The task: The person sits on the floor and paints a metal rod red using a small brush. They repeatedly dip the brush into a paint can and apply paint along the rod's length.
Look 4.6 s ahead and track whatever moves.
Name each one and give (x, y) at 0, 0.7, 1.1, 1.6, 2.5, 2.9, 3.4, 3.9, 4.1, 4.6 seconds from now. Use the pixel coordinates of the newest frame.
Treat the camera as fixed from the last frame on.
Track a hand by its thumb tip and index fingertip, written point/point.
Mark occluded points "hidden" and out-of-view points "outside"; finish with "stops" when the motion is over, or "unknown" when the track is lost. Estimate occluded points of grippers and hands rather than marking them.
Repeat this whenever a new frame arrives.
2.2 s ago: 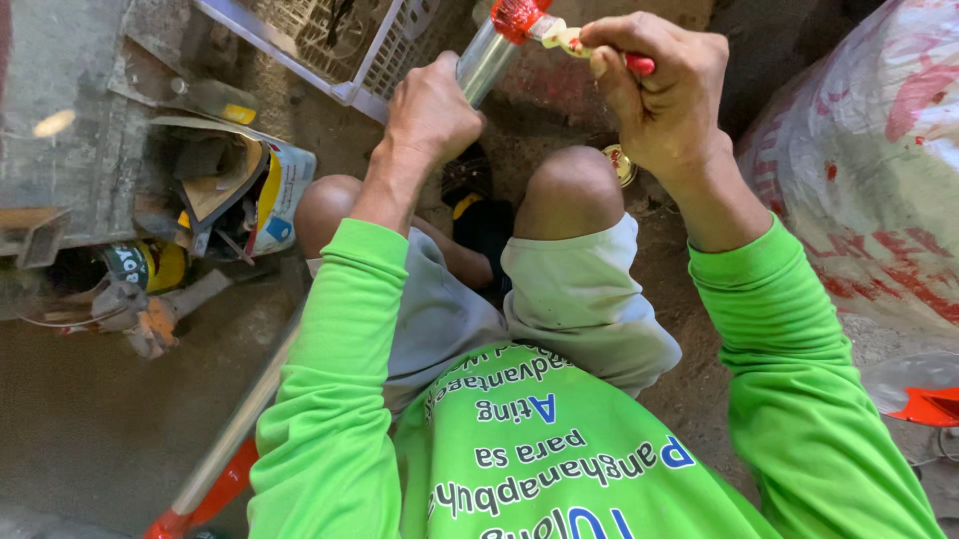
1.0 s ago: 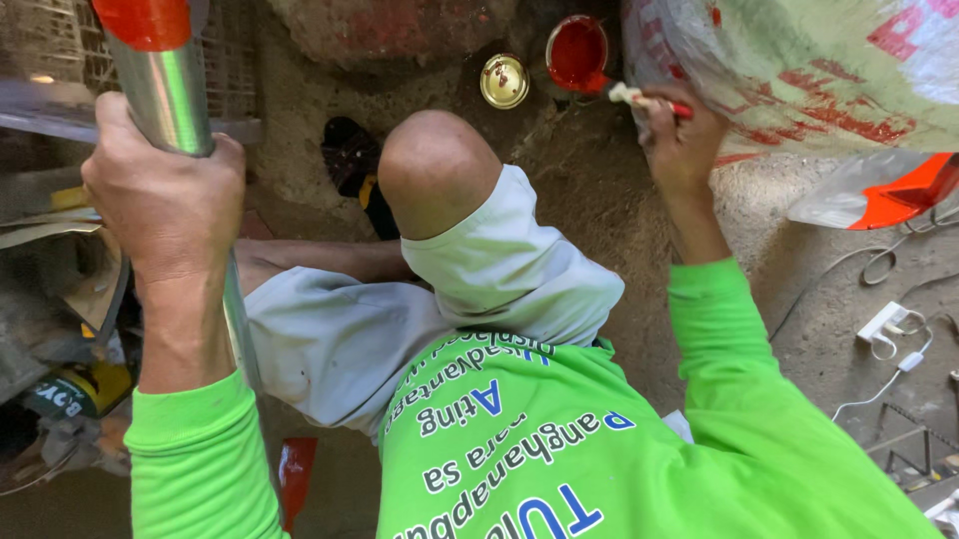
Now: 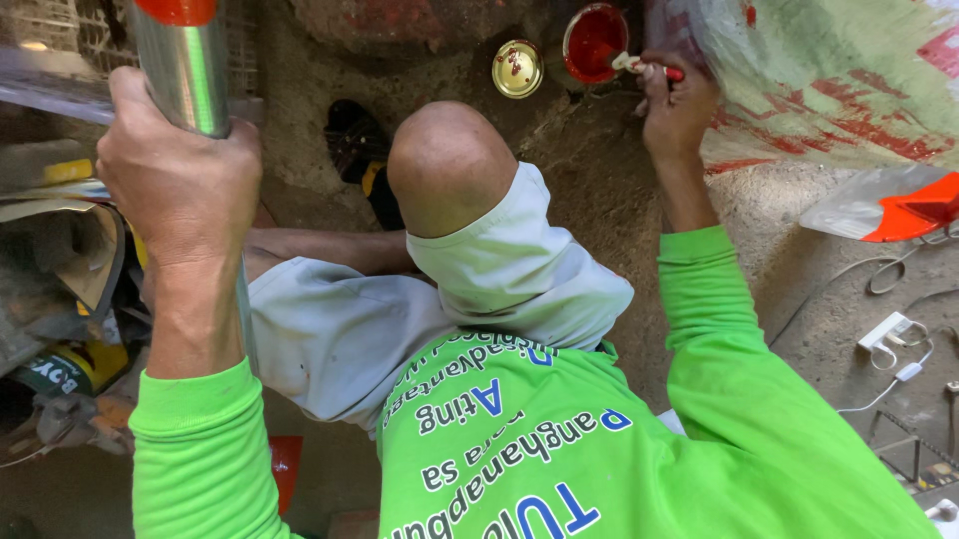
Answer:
long metal rod with red ends: (243, 307) (197, 76) (255, 239) (216, 445) (267, 216) (239, 372) (271, 335) stops
small paintbrush with cream and red handle: (637, 66) (649, 93) (661, 100) (476, 47) (420, 8) outside outside outside (330, 18) outside
left hand: (222, 130)/(175, 105) (237, 98)/(166, 71) (272, 100)/(184, 47) (310, 117)/(282, 85) (291, 108)/(270, 91) (258, 90)/(245, 68) (273, 85)/(251, 76) (253, 78)/(239, 78) stops
right hand: (651, 64)/(643, 57) (675, 107)/(667, 95) (697, 118)/(686, 100) (593, 95)/(565, 18) (497, 22)/outside outside outside outside outside outside

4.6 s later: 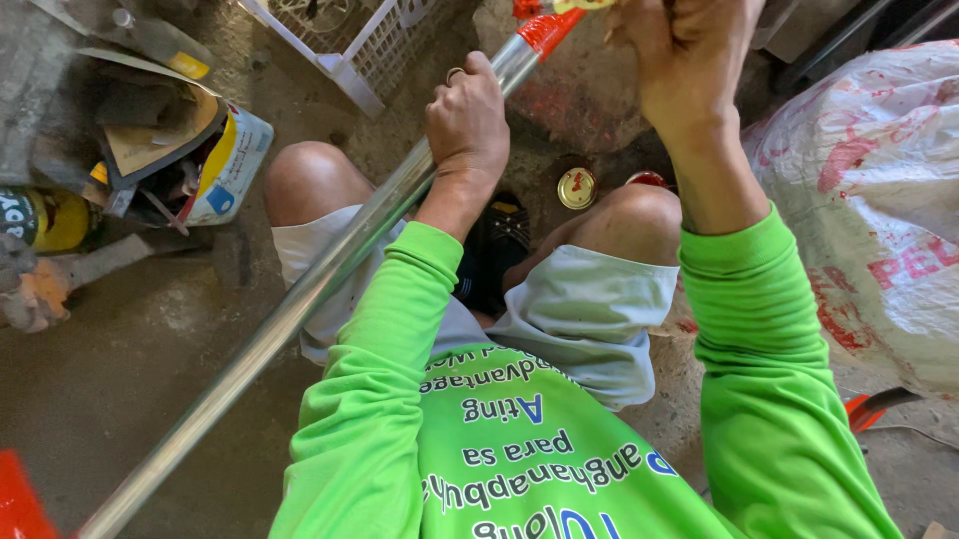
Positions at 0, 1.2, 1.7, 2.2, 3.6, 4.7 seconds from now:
long metal rod with red ends: (330, 269) (317, 277) (318, 276) (321, 269) (290, 300) (312, 306)
small paintbrush with cream and red handle: (584, 4) (621, 84) (616, 64) (591, 11) (642, 77) (683, 114)
left hand: (474, 80)/(473, 78) (481, 92)/(472, 72) (485, 89)/(478, 74) (487, 96)/(474, 69) (527, 128)/(512, 101) (520, 122)/(480, 100)
right hand: outside/(625, 15) (654, 92)/(639, 84) (648, 60)/(631, 60) outside/(618, 41) (677, 66)/(660, 68) (712, 114)/(699, 111)

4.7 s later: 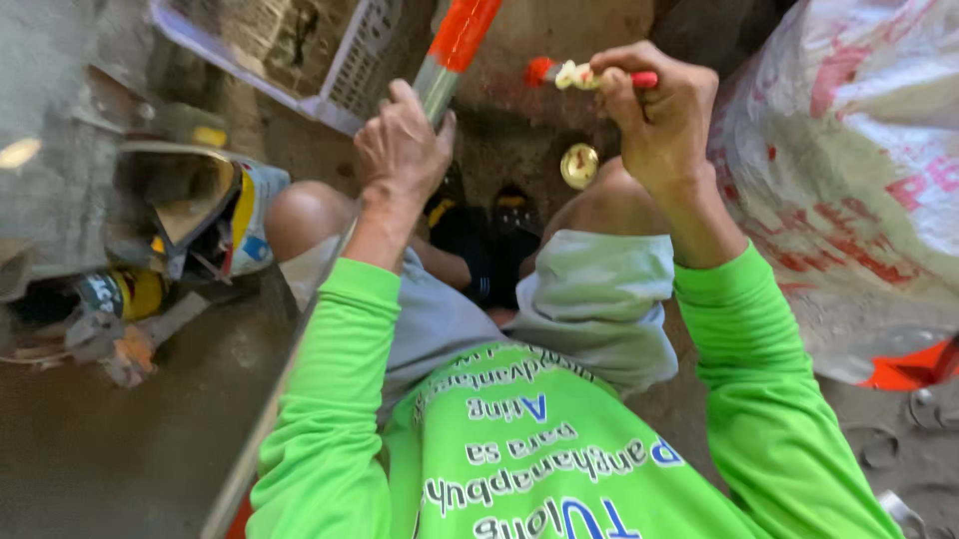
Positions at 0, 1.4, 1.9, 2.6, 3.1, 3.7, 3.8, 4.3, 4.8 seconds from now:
long metal rod with red ends: (300, 332) (288, 356) (303, 358) (300, 359) (287, 390) (288, 395) (294, 380) (280, 412) (252, 474)
small paintbrush with cream and red handle: (584, 76) (557, 85) (521, 68) (482, 42) (536, 92) (530, 63) (518, 53) (511, 29) (554, 52)
left hand: (457, 120)/(413, 109) (465, 156)/(455, 129) (458, 150)/(445, 126) (452, 150)/(445, 127) (454, 146)/(444, 122) (448, 144)/(440, 121) (446, 140)/(440, 121) (443, 142)/(435, 121) (444, 143)/(427, 115)
right hand: (611, 70)/(601, 69) (582, 62)/(572, 75) (543, 44)/(536, 55) (519, 27)/(513, 51) (571, 91)/(554, 86) (559, 48)/(547, 57) (544, 25)/(536, 38) (544, 12)/(543, 37) (586, 38)/(573, 49)

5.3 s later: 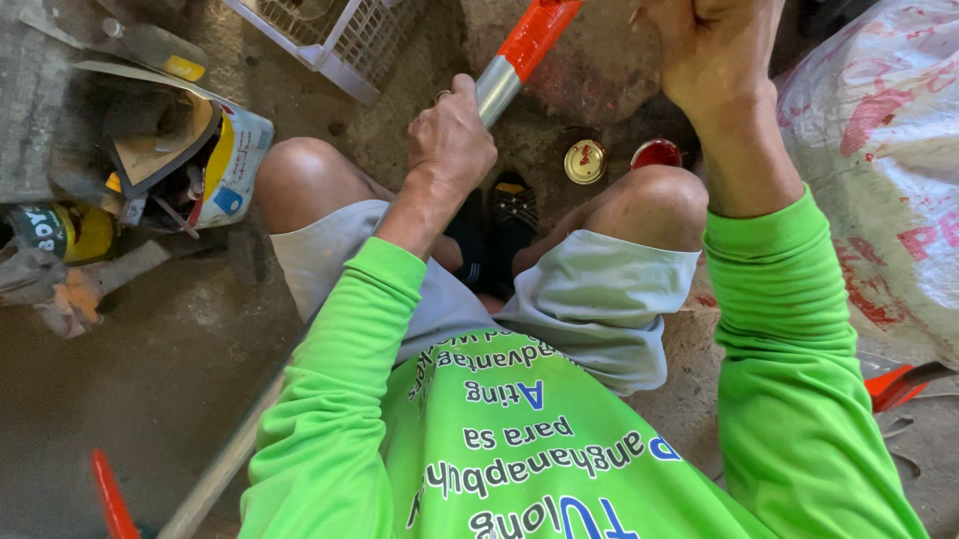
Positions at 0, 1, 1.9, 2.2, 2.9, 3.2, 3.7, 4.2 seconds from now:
long metal rod with red ends: (273, 395) (234, 460) (273, 388) (237, 444) (419, 192) (429, 191) (291, 362) (283, 373)
small paintbrush with cream and red handle: (627, 51) (629, 48) (556, 39) (579, 68) (587, 94) (573, 70) (545, 45) (532, 25)
right hand: outside/(649, 21) (670, 34)/(649, 40) (598, 20)/(576, 39) (617, 66)/(597, 63) (616, 92)/(602, 89) (598, 54)/(587, 59) (575, 13)/(562, 37) outside/(563, 20)

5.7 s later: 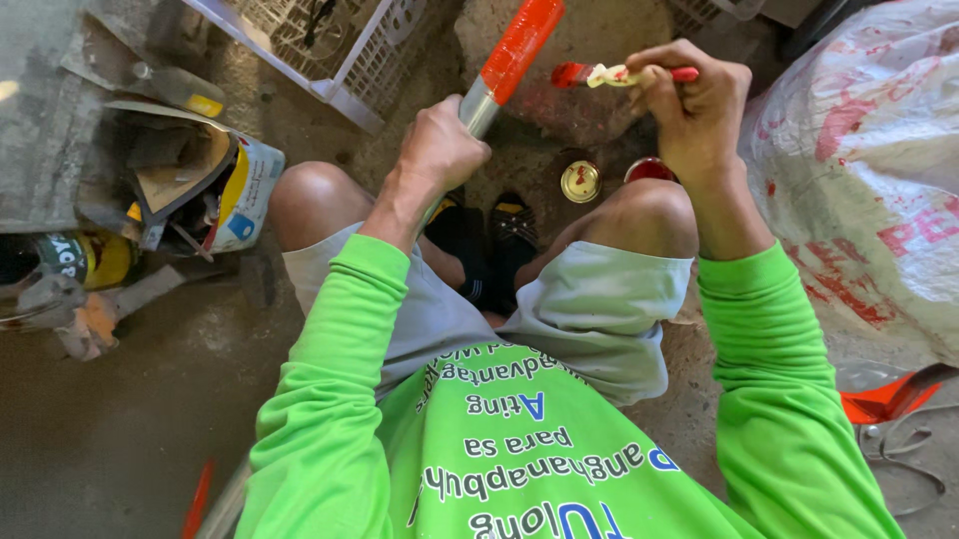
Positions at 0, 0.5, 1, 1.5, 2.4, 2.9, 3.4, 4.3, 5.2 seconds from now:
long metal rod with red ends: (427, 213) (402, 239) (402, 239) (408, 245) (509, 125) (428, 237) (430, 240) (522, 133) (517, 136)
small paintbrush with cream and red handle: (617, 75) (571, 17) (617, 65) (583, 6) (644, 87) (580, 73) (556, 67) (532, 41) (628, 70)
left hand: (474, 141)/(466, 117) (475, 149)/(461, 127) (478, 148)/(459, 127) (481, 157)/(469, 128) (493, 165)/(484, 140) (490, 165)/(481, 143) (491, 167)/(482, 147) (502, 175)/(490, 150) (503, 174)/(482, 147)
right hand: (650, 61)/(633, 63) (611, 2)/(601, 36) (648, 51)/(631, 56) outside/(617, 26) (682, 76)/(663, 79) (604, 55)/(597, 68) (585, 53)/(570, 62) (563, 18)/(566, 47) (665, 54)/(644, 63)

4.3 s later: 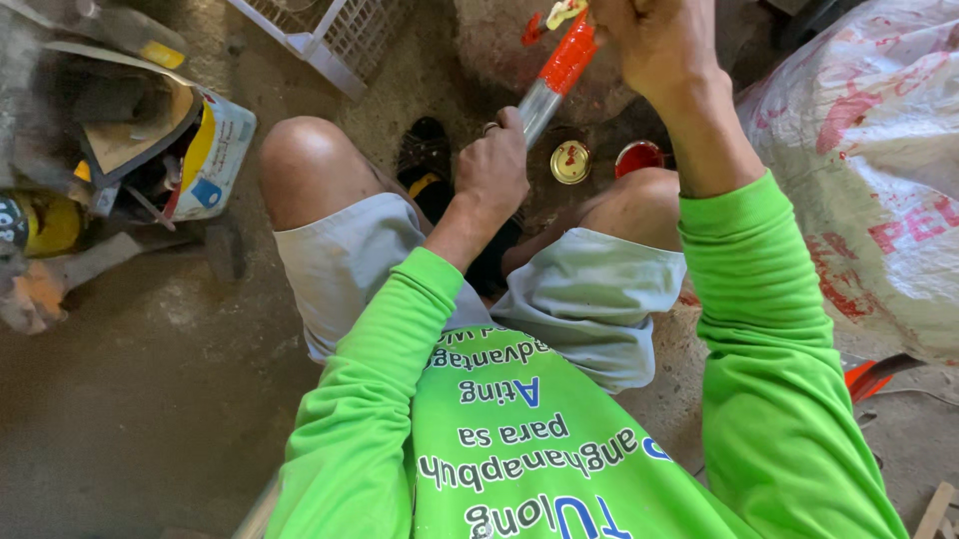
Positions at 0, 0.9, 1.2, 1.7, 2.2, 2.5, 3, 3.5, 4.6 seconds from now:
long metal rod with red ends: (536, 111) (532, 115) (532, 117) (529, 117) (511, 101) (497, 95) (421, 255) (430, 239) (446, 222)
small paintbrush with cream and red handle: (566, 10) (667, 50) (636, 22) (597, 43) (593, 54) (643, 26) (690, 206) (669, 195) (666, 211)
left hand: (511, 155)/(502, 127) (514, 154)/(494, 124) (511, 158)/(502, 140) (511, 158)/(497, 134) (500, 146)/(481, 123) (491, 140)/(473, 117) (485, 64)/(460, 31) (494, 73)/(467, 36) (515, 97)/(482, 68)
right hand: outside/(602, 20) (709, 35)/(684, 44) outside/(662, 19) (635, 23)/(616, 31) (619, 31)/(606, 43) (700, 29)/(677, 41) (704, 211)/(698, 203) (680, 196)/(675, 191) (688, 220)/(683, 215)

